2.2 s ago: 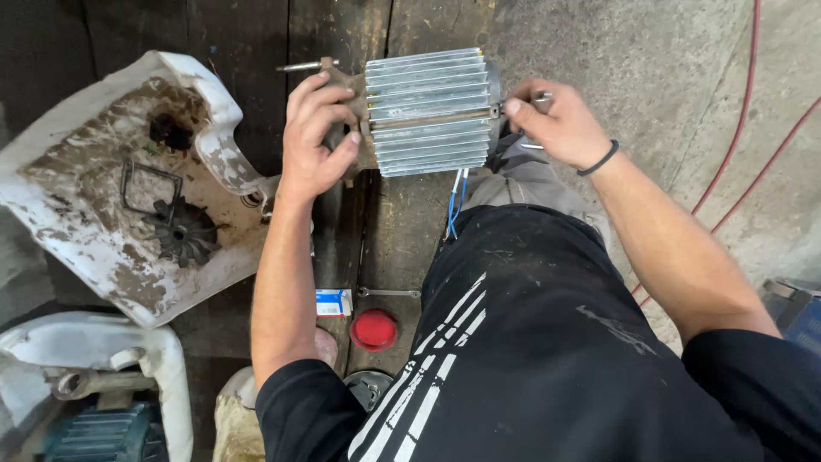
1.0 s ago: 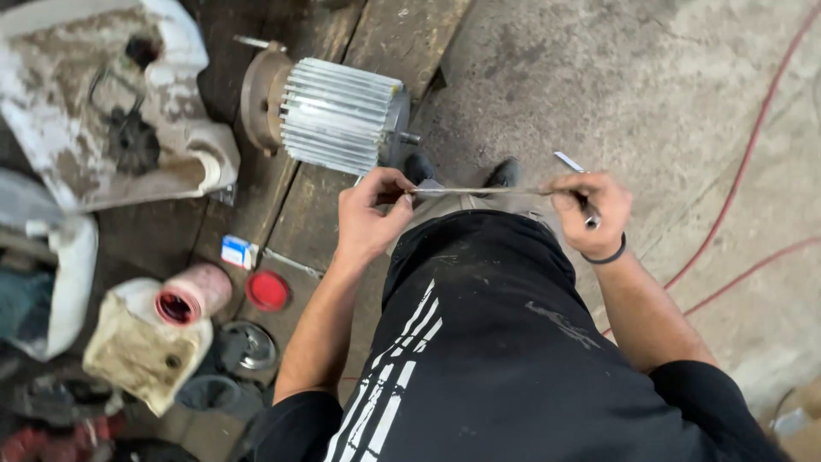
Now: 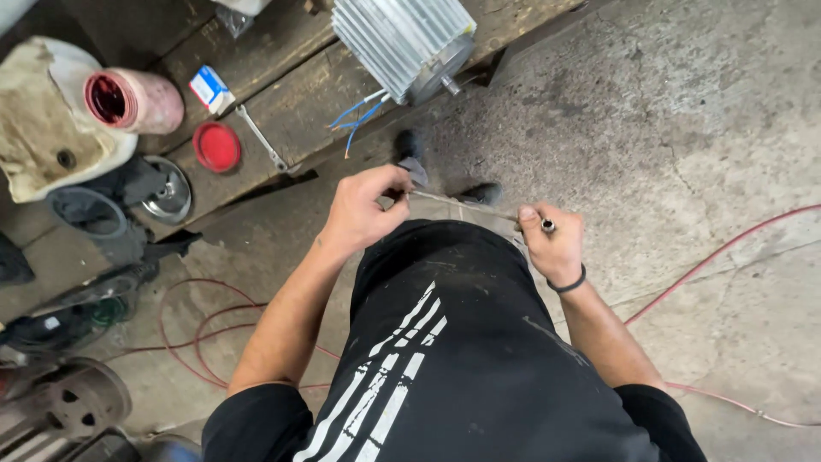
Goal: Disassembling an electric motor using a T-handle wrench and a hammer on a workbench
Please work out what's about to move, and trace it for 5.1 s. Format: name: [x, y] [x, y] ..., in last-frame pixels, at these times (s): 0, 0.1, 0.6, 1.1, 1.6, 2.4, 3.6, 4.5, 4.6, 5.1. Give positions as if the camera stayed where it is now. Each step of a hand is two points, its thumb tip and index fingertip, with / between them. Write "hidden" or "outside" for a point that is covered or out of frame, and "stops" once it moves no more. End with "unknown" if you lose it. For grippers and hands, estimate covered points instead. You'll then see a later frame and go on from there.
finned electric motor: [400, 38] [400, 38] [400, 38] [400, 38] [400, 38] [409, 34] [410, 25] [422, 26] stops
T-handle socket wrench: [548, 227] [541, 228] [467, 198] [473, 196] [457, 189] [467, 150] [454, 144] [461, 143] [464, 148] [455, 139]
long thin through-bolt: [464, 204] [463, 199] [417, 173] [167, 2] hidden hidden hidden hidden outside outside
left hand: [407, 199]/[410, 185] [398, 196]/[404, 183] [340, 159]/[342, 147] outside [295, 23]/[299, 20] [354, 32]/[354, 29] [355, 32]/[356, 24] [363, 30]/[365, 30] stops
right hand: [523, 205]/[520, 223] [500, 218]/[509, 202] [446, 171]/[442, 201] [444, 208]/[452, 201] [438, 227]/[462, 176] [482, 163]/[472, 151] [442, 199]/[461, 137] [447, 128]/[446, 143] [443, 134]/[456, 131] [433, 129]/[448, 127]

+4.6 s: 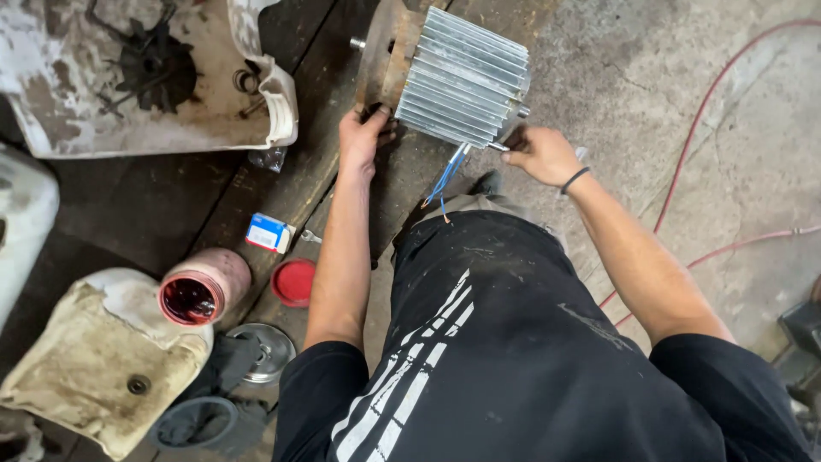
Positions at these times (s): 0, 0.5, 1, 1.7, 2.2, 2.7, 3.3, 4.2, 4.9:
T-handle socket wrench: [529, 158] [521, 155] [542, 150] [537, 160] [526, 152] [540, 155] [538, 158] [538, 156] [548, 160]
right hand: [504, 156]/[509, 148] [497, 157]/[505, 148] [498, 151]/[509, 152] [493, 153]/[513, 140] [489, 146]/[514, 145] [492, 148]/[519, 157] [503, 141]/[504, 155] [500, 146]/[504, 158] [496, 155]/[522, 142]

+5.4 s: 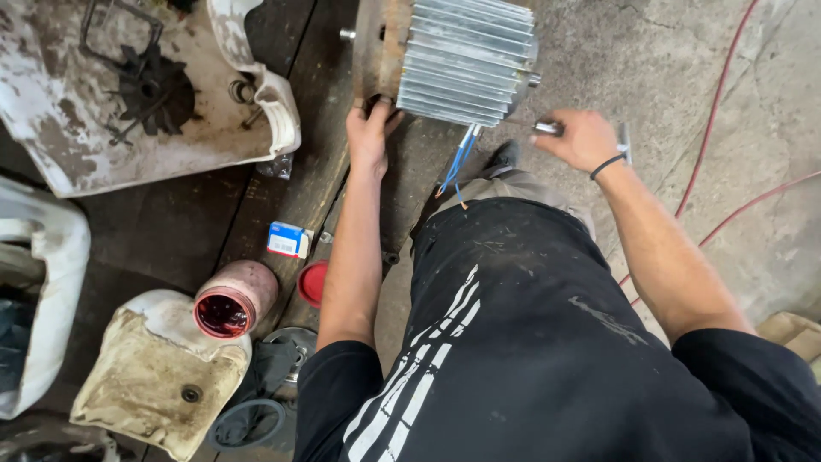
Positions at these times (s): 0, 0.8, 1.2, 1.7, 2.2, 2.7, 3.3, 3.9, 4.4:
finned electric motor: [453, 60] [459, 82] stops
T-handle socket wrench: [588, 137] [723, 165] [745, 178] [807, 171] [764, 178] [793, 166] [779, 147] [789, 151] [786, 158]
long thin through-bolt: hidden [592, 146] [624, 177] [667, 186] [654, 183] [676, 168] [668, 171] [681, 167] [673, 181]
left hand: [388, 95]/[383, 92] [459, 186]/[449, 180] [572, 181]/[564, 169] [622, 195]/[621, 183] [621, 189]/[613, 182] [649, 174]/[636, 167] [649, 183]/[646, 169] [660, 169]/[654, 165] [655, 189]/[662, 177]
right hand: [530, 138]/[542, 124] [646, 160]/[638, 153] [671, 181]/[664, 176] [723, 186]/[708, 173] [689, 185]/[686, 177] [718, 170]/[710, 163] [702, 162]/[696, 156] [708, 160]/[702, 152] [707, 173]/[688, 168]

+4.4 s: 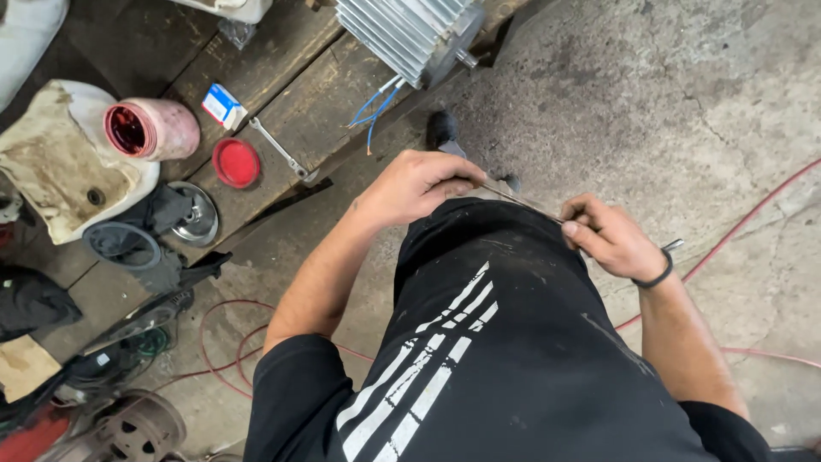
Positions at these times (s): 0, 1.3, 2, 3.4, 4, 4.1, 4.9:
finned electric motor: [404, 32] [404, 32] [404, 32] [416, 10] outside outside [397, 19]
T-handle socket wrench: [638, 244] hidden hidden [491, 106] [494, 84] [494, 74] [480, 99]
long thin through-bolt: [520, 203] [479, 172] [398, 67] hidden outside stops
left hand: [473, 183]/[484, 175] [444, 159]/[454, 125] [402, 57]/[427, 60] outside outside outside outside
right hand: [571, 223]/[562, 214] [521, 193]/[513, 210] [470, 115]/[463, 136] [485, 96]/[487, 111] [452, 81]/[481, 78] [449, 71]/[485, 72] [451, 103]/[475, 98]

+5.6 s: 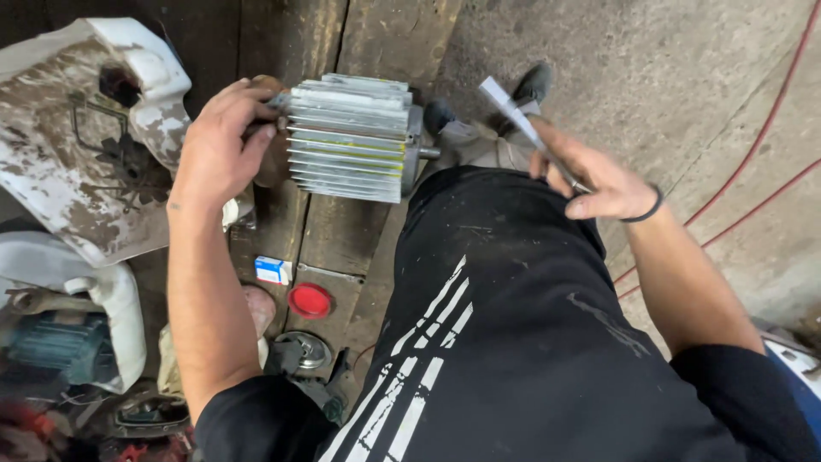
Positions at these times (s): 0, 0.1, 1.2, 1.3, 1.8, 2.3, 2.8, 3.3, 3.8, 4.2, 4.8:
finned electric motor: [341, 139] [341, 140] [331, 144] [333, 140] [285, 144] [289, 142] [295, 135] [288, 109] [283, 79] [285, 74] [286, 82]
T-handle socket wrench: [539, 139] [519, 149] [357, 22] stops
long thin through-bolt: [346, 128] [346, 128] [364, 129] [362, 128] [369, 135] [366, 132] [366, 133] [372, 136] [386, 152] [388, 155] [381, 147]
left hand: [266, 132]/[268, 118] [268, 133]/[271, 119] [263, 136]/[259, 107] [268, 132]/[266, 104] [265, 124]/[256, 118] [265, 129]/[260, 117] [264, 125]/[261, 114] [259, 122]/[259, 104] [257, 115]/[260, 104] stops
right hand: [569, 205]/[520, 125] [584, 183]/[511, 139] [427, 129]/[430, 120] [426, 135]/[432, 128] [435, 158]/[447, 152] [430, 144]/[438, 119] [429, 142]/[437, 136] [433, 146]/[444, 131] [442, 166]/[452, 149] [443, 172]/[455, 148] [437, 157]/[448, 142]

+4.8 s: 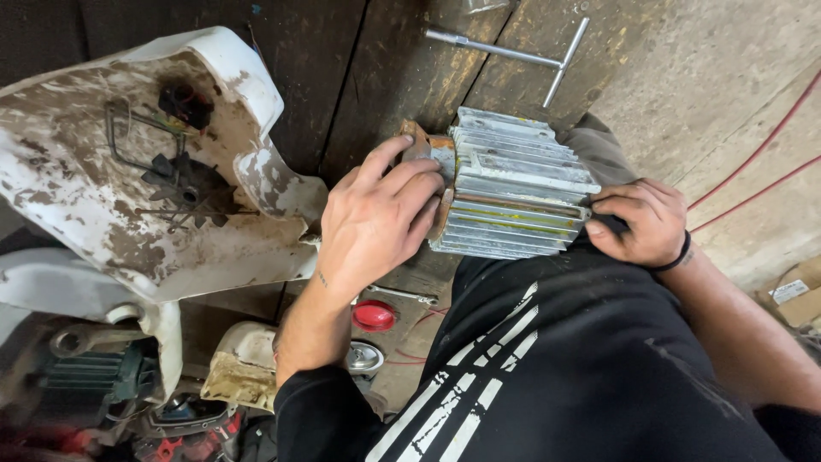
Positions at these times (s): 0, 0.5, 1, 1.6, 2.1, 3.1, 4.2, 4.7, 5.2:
finned electric motor: [503, 185] [504, 186] [507, 196] [509, 213] [487, 184] [476, 228] [474, 192] [453, 190] [439, 185]
T-handle socket wrench: [511, 53] [511, 53] [511, 53] [511, 53] [511, 53] [511, 53] [526, 37] [562, 65] [614, 169]
long thin through-bolt: [518, 204] [518, 204] [514, 199] [518, 183] [509, 176] hidden hidden hidden hidden
left hand: [432, 197]/[437, 186] [430, 201]/[436, 184] [433, 201]/[440, 181] [440, 199]/[439, 202] [385, 247]/[362, 231] [412, 211]/[385, 215] [413, 127]/[424, 135] [401, 128]/[407, 124] [408, 130]/[403, 119]
right hand: [586, 224]/[597, 206] [589, 219]/[596, 207] [592, 214]/[597, 210] [594, 201]/[597, 192] [568, 227]/[583, 192] [539, 260]/[571, 243] [568, 63]/[578, 47] [603, 70]/[614, 77] [642, 186]/[628, 165]

